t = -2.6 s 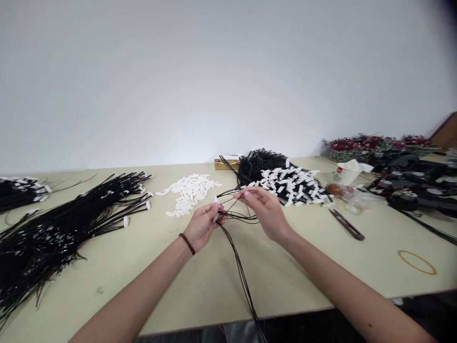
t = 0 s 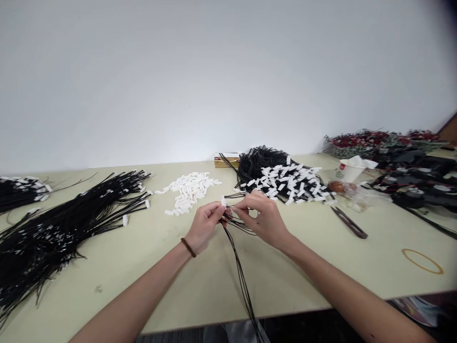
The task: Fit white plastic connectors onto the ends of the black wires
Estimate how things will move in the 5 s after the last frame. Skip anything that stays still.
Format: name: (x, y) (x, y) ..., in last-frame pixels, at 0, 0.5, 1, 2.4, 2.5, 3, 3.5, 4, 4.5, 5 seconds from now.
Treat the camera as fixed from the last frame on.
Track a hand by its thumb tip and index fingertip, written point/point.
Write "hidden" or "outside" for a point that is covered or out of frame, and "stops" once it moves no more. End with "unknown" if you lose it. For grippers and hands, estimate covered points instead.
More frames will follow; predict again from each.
black wire harness with white connectors: (237, 223) (231, 214) (229, 218) (237, 216) (237, 216) (238, 220) (240, 226) (231, 215) (234, 214) (235, 214)
left hand: (228, 206)/(231, 215) (220, 199)/(222, 204) (221, 199)/(222, 205) (222, 201)/(223, 208) (222, 200)/(223, 208) (224, 203)/(226, 210) (231, 209)/(232, 218) (222, 202)/(225, 207) stops
right hand: (237, 207)/(237, 216) (229, 221)/(223, 224) (233, 217)/(223, 217) (244, 202)/(242, 204) (244, 202)/(242, 205) (243, 205)/(239, 208) (240, 210)/(236, 217) (232, 223)/(220, 225) (226, 228)/(220, 230) (227, 226)/(218, 228)

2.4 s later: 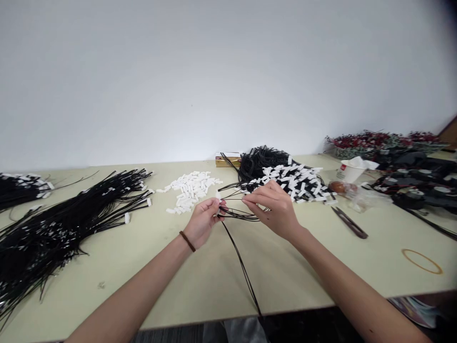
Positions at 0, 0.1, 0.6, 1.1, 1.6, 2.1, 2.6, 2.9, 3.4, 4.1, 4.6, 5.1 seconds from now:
black wire harness with white connectors: (239, 214) (238, 214) (240, 218) (242, 225) (233, 214) (236, 212) (237, 212) (241, 213) (239, 211) (239, 212) (239, 216) (241, 222)
left hand: (224, 200)/(225, 207) (224, 199)/(225, 206) (226, 202)/(228, 209) (233, 207)/(234, 217) (224, 200)/(227, 205) (225, 201)/(228, 207) (226, 202)/(228, 206) (224, 200)/(226, 205) (220, 198)/(224, 204) (224, 199)/(226, 205) (226, 201)/(229, 209) (233, 207)/(236, 216)
right hand: (246, 201)/(244, 203) (246, 200)/(244, 203) (244, 204)/(241, 206) (242, 209)/(238, 215) (234, 221)/(222, 223) (228, 226)/(222, 228) (229, 225)/(220, 226) (256, 185)/(252, 185) (249, 195)/(246, 198) (244, 202)/(243, 207) (243, 202)/(244, 209) (238, 208)/(239, 216)

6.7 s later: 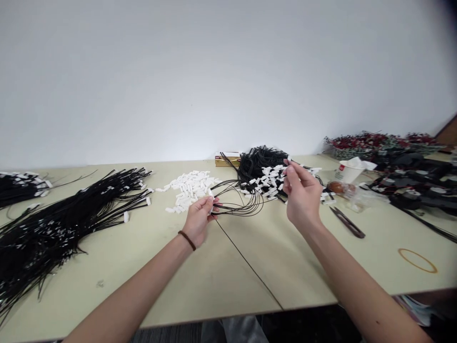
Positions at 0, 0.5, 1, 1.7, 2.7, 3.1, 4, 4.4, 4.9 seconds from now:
black wire harness with white connectors: (239, 205) (240, 216) (241, 219) (241, 220) (242, 226) (240, 226) (240, 223) (235, 207) (244, 224)
left hand: (216, 197)/(219, 201) (225, 200)/(226, 207) (226, 202)/(228, 207) (226, 201)/(229, 209) (230, 203)/(232, 214) (229, 204)/(231, 214) (229, 204)/(231, 212) (214, 193)/(216, 202) (230, 203)/(231, 214)
right hand: (289, 168)/(285, 162) (244, 201)/(242, 202) (244, 202)/(240, 205) (243, 204)/(240, 207) (242, 207)/(238, 213) (242, 207)/(237, 214) (241, 207)/(236, 212) (254, 196)/(249, 199) (243, 205)/(241, 211)

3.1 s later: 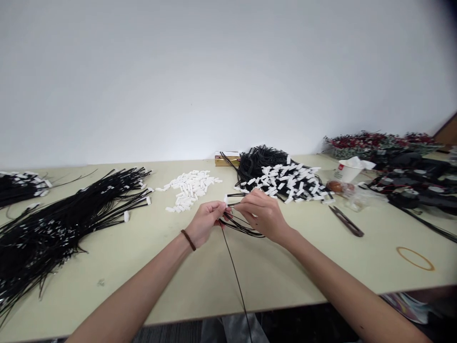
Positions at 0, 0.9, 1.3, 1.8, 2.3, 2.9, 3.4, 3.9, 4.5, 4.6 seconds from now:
black wire harness with white connectors: (241, 225) (240, 222) (236, 206) (244, 223) (244, 225) (244, 227) (242, 223) (236, 198) stops
left hand: (230, 203)/(231, 213) (230, 203)/(231, 212) (214, 193)/(217, 201) (230, 203)/(231, 214) (229, 203)/(231, 214) (231, 205)/(232, 216) (230, 202)/(232, 210) (216, 193)/(220, 199) (210, 192)/(213, 197) (214, 194)/(216, 199)
right hand: (242, 206)/(238, 213) (241, 206)/(236, 212) (254, 195)/(250, 198) (244, 205)/(241, 210) (244, 205)/(240, 211) (242, 208)/(238, 214) (242, 207)/(236, 208) (231, 222)/(220, 225) (291, 168)/(288, 168) unknown

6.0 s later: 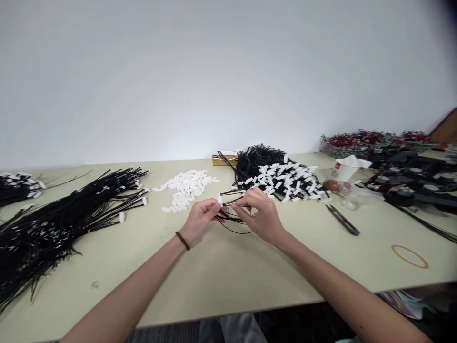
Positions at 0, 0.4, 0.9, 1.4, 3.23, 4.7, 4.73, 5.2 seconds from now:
black wire harness with white connectors: (234, 216) (235, 218) (237, 219) (236, 221) (270, 188) (252, 171) stops
left hand: (224, 204)/(226, 213) (224, 205)/(227, 214) (226, 205)/(228, 214) (227, 207)/(230, 216) (212, 197)/(216, 202) (180, 193)/(183, 190) (178, 194)/(182, 191) (139, 201)/(145, 200)
right hand: (235, 205)/(235, 211) (235, 205)/(236, 211) (236, 205)/(236, 212) (234, 209)/(232, 215) (341, 138)/(339, 136) (241, 174)/(238, 168) (241, 174)/(239, 169) (247, 178)/(245, 174)

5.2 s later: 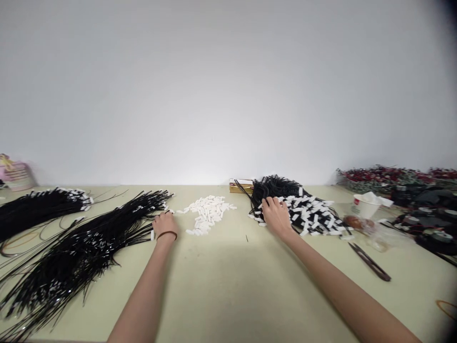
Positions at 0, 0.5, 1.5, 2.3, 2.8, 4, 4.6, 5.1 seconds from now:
black wire bundle with one white connector: (141, 231) (165, 228) (226, 220) (244, 285) (240, 276) (262, 287) (262, 289) (255, 293)
small white plastic connector: hidden hidden hidden hidden hidden (209, 228) (229, 226) (241, 232)
right hand: (266, 207)/(263, 202) (261, 214)/(256, 209) (263, 202)/(256, 207) (235, 237)/(244, 248) (230, 217)/(232, 225) (212, 231)/(209, 228) (232, 231)/(226, 228) (242, 235)/(239, 232)

